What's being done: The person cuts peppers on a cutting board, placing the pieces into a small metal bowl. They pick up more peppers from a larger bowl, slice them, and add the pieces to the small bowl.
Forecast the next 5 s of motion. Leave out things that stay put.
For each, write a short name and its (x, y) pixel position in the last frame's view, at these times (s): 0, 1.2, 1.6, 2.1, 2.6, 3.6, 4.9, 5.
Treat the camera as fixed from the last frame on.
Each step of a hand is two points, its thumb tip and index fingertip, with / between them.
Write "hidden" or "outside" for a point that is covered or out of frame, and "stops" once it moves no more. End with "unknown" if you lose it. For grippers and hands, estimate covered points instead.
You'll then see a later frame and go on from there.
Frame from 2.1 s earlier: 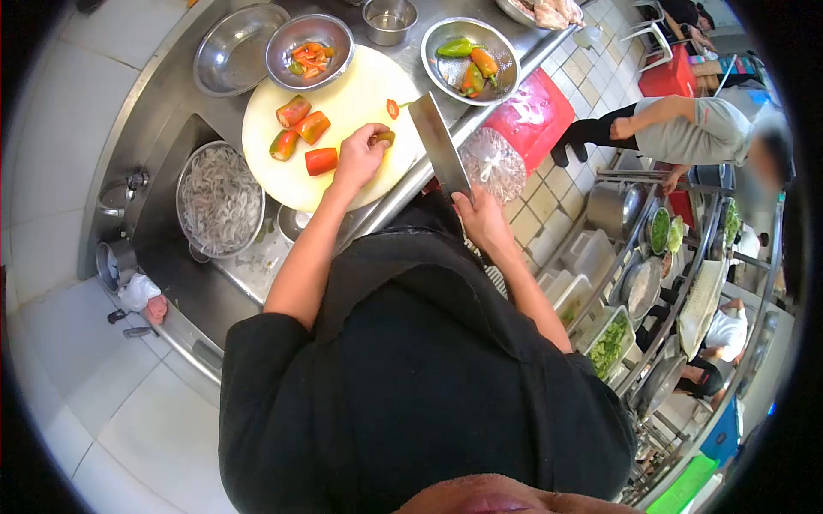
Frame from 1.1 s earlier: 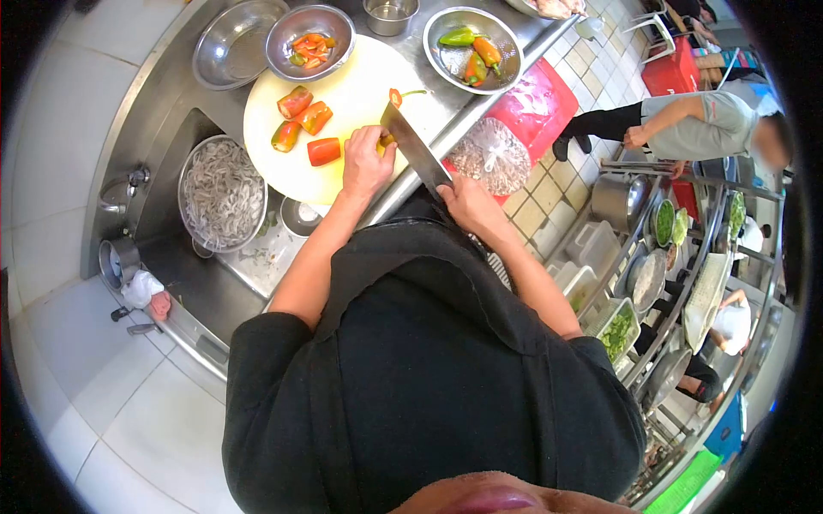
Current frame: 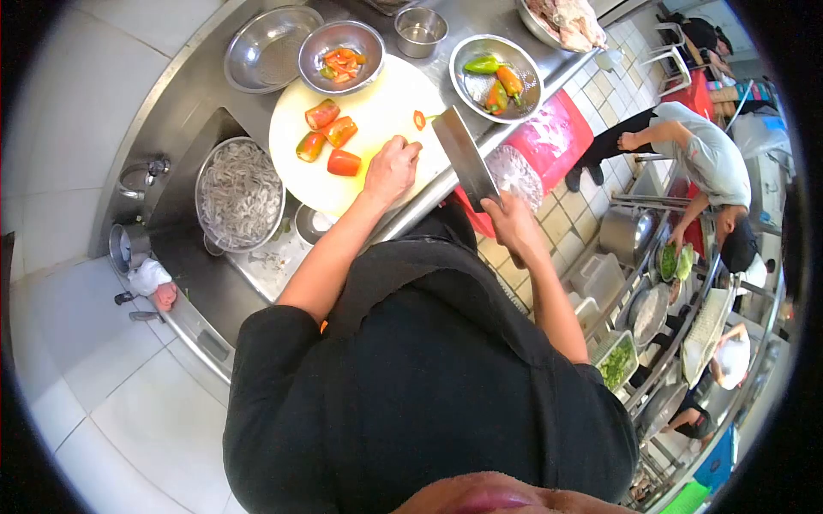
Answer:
steel cleaver: (465, 158) (496, 152) (527, 143) (573, 190) (546, 154) (442, 142) (443, 134) (447, 134)
orange-green pepper: (496, 98) (496, 98) (496, 98) (495, 98) (464, 87) (413, 148) (402, 148) (402, 154)
left hand: (417, 159)/(419, 151) (325, 285)/(320, 287) (375, 190)/(373, 180) (499, 102)/(517, 102) (485, 99)/(477, 67) (424, 157)/(415, 137) (413, 162)/(397, 139) (405, 167)/(393, 146)
right hand: (485, 202)/(490, 203) (510, 196)/(509, 198) (533, 185)/(531, 189) (565, 223)/(561, 219) (546, 196)/(543, 197) (474, 185)/(482, 188) (462, 173)/(467, 174) (466, 179)/(472, 179)

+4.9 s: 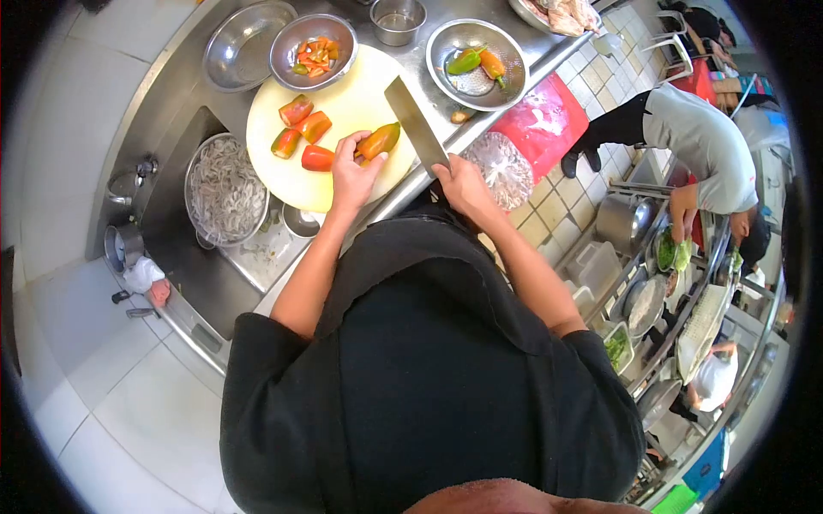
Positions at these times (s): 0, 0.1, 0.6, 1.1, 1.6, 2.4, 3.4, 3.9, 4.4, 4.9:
steel cleaver: (417, 126) (421, 126) (395, 138) (403, 145) (440, 141) (418, 154) (405, 160) (400, 162) (441, 134) (425, 147)
orange-green pepper: (377, 141) (378, 147) (375, 149) (352, 146) (337, 138) stops
olive-green pepper tip: hidden hidden hidden hidden (397, 138) (390, 141) (388, 148) (384, 155) (406, 135) (406, 131)
left hand: (386, 156)/(370, 133) (379, 161)/(366, 140) (378, 160)/(367, 140) (354, 161)/(340, 138) (393, 143)/(393, 134) (397, 147)/(392, 138) (380, 149)/(378, 147) (376, 159)/(374, 161) (410, 143)/(404, 134) (404, 144)/(402, 139)
right hand: (437, 166)/(443, 166) (441, 172)/(449, 172) (428, 182)/(436, 182) (433, 186)/(442, 186) (457, 190)/(461, 188) (442, 196)/(450, 197) (434, 198)/(445, 198) (428, 204)/(440, 206) (458, 179)/(469, 182) (449, 187)/(461, 190)

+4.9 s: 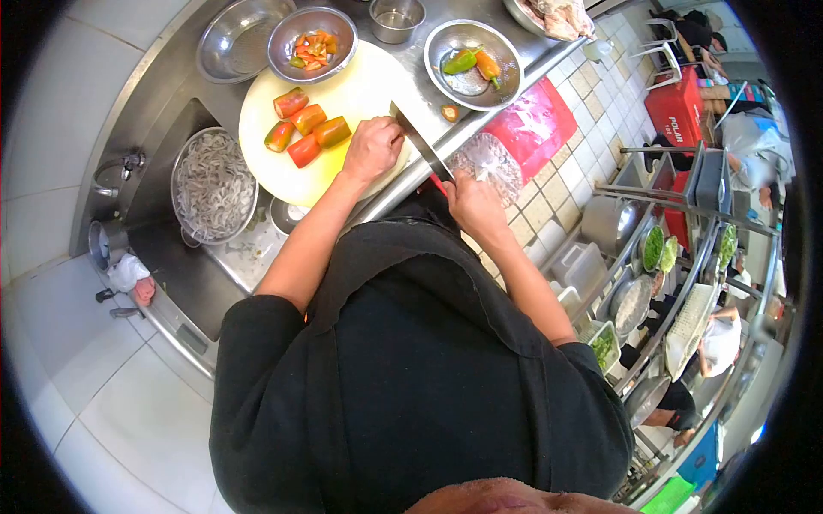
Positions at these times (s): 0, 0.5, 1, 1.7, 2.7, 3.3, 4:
steel cleaver: (422, 143) (449, 135) (445, 134) (422, 77) (457, 92) (501, 83) (541, 107)
green pepper: (459, 62) (459, 62) (459, 62) (459, 62) (459, 62) (459, 62) (447, 76)
olive-green pepper tip: (403, 127) (403, 123) (378, 87) (339, 37) hidden hidden hidden
left hand: (401, 140)/(399, 135) (404, 151)/(393, 127) (409, 133)/(400, 110) (336, 34)/(339, 18) (307, 297)/(309, 297) (420, 137)/(414, 121) (453, 89)/(449, 57)
right hand: (445, 184)/(457, 187) (466, 171)/(473, 184) (464, 168)/(470, 178) (448, 121)/(447, 132) (478, 127)/(484, 136) (505, 133)/(502, 130) (537, 143)/(533, 146)

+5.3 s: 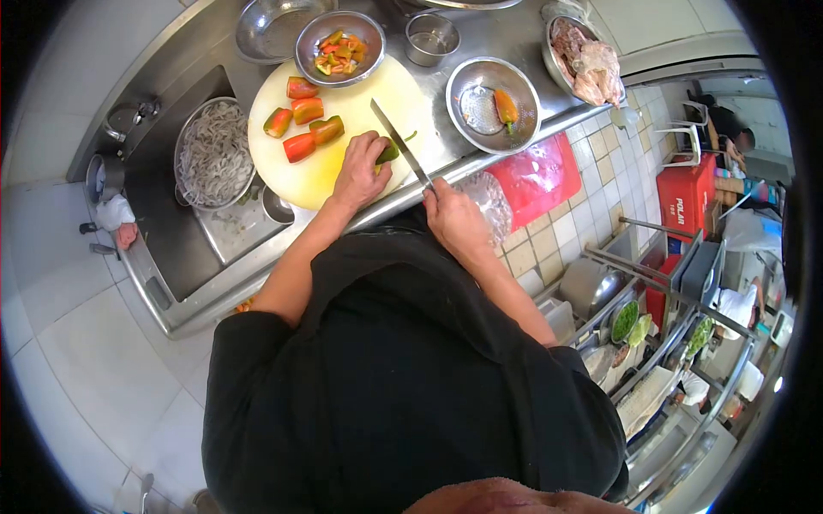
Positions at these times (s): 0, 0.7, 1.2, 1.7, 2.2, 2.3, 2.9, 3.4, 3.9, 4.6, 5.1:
steel cleaver: (401, 144) (386, 140) (395, 144) (406, 140) (394, 162) (395, 161) (417, 150) (402, 161) (403, 169) (398, 164) (424, 144)
green pepper: (387, 152) (379, 147) (382, 146) (367, 153) (360, 151) (349, 156) (321, 155) stops
left hand: (387, 164)/(386, 142) (383, 157)/(380, 133) (384, 157)/(379, 135) (372, 162)/(359, 146) (367, 159)/(352, 149) (353, 161)/(339, 149) (378, 155)/(375, 140) (373, 161)/(368, 150) (379, 161)/(372, 152) (374, 163)/(367, 158) (389, 158)/(384, 144)
right hand: (428, 192)/(436, 193) (425, 191)/(426, 187) (429, 187)/(433, 188) (429, 185)/(437, 189) (419, 204)/(426, 205) (421, 202)/(430, 203) (439, 199)/(446, 197) (427, 207)/(437, 209) (426, 210)/(435, 211) (430, 204)/(441, 204) (453, 190)/(463, 192)

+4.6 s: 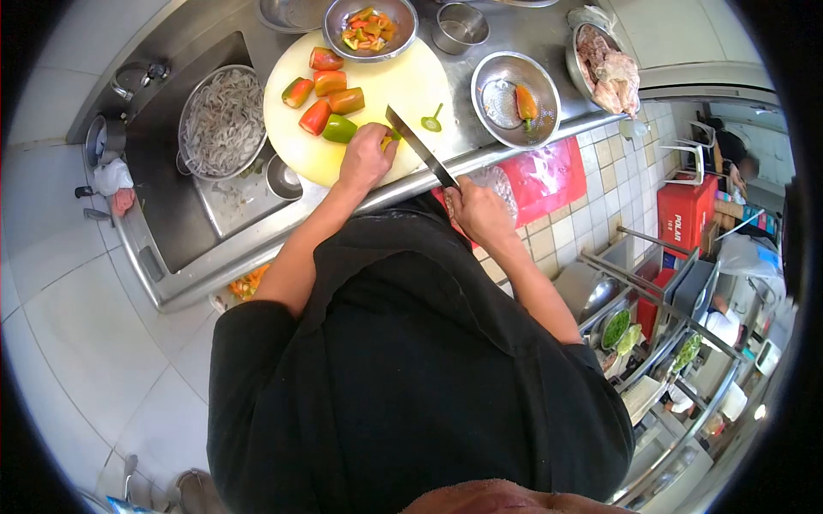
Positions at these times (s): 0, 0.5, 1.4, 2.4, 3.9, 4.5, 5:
steel cleaver: (420, 146) (450, 129) (490, 134) (550, 197) (422, 126) (417, 112) (425, 120)
orange pepper: (526, 103) (526, 103) (526, 103) (528, 109) (406, 126) (402, 133) (394, 141)
green pepper cap with stem: (432, 122) (432, 122) (347, 183) hidden hidden hidden hidden
left hand: (394, 143)/(388, 137) (410, 140)/(406, 125) (359, 188)/(351, 185) (524, 116)/(536, 105) (405, 134)/(404, 118) (406, 143)/(405, 121) (395, 147)/(383, 135)
right hand: (450, 190)/(460, 191) (476, 178)/(484, 182) (499, 179)/(498, 182) (533, 231)/(531, 232) (455, 174)/(456, 173) (444, 150)/(448, 151) (444, 169)/(455, 171)

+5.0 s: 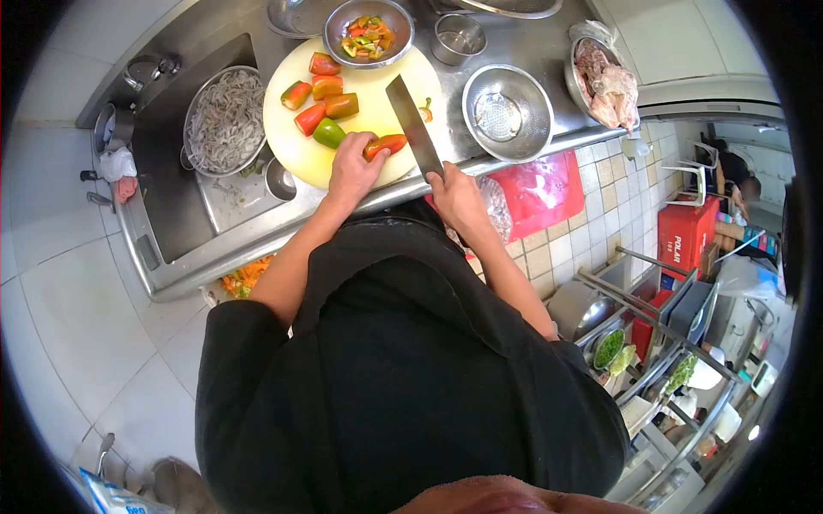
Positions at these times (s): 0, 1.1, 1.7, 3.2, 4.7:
steel cleaver: (414, 126) (428, 136) (447, 148) (429, 147) (422, 151)
orange pepper: (385, 146) (330, 138) stops
orange pepper tip: hidden (400, 116) (395, 137) (404, 140) (395, 142)
left hand: (385, 152)/(374, 140) (330, 152)/(321, 136) (403, 144)/(393, 132) (405, 150)/(395, 137) (399, 145)/(395, 139)
right hand: (430, 174)/(443, 178) (442, 182)/(445, 181) (457, 197)/(462, 200) (446, 195)/(454, 198) (444, 196)/(452, 198)

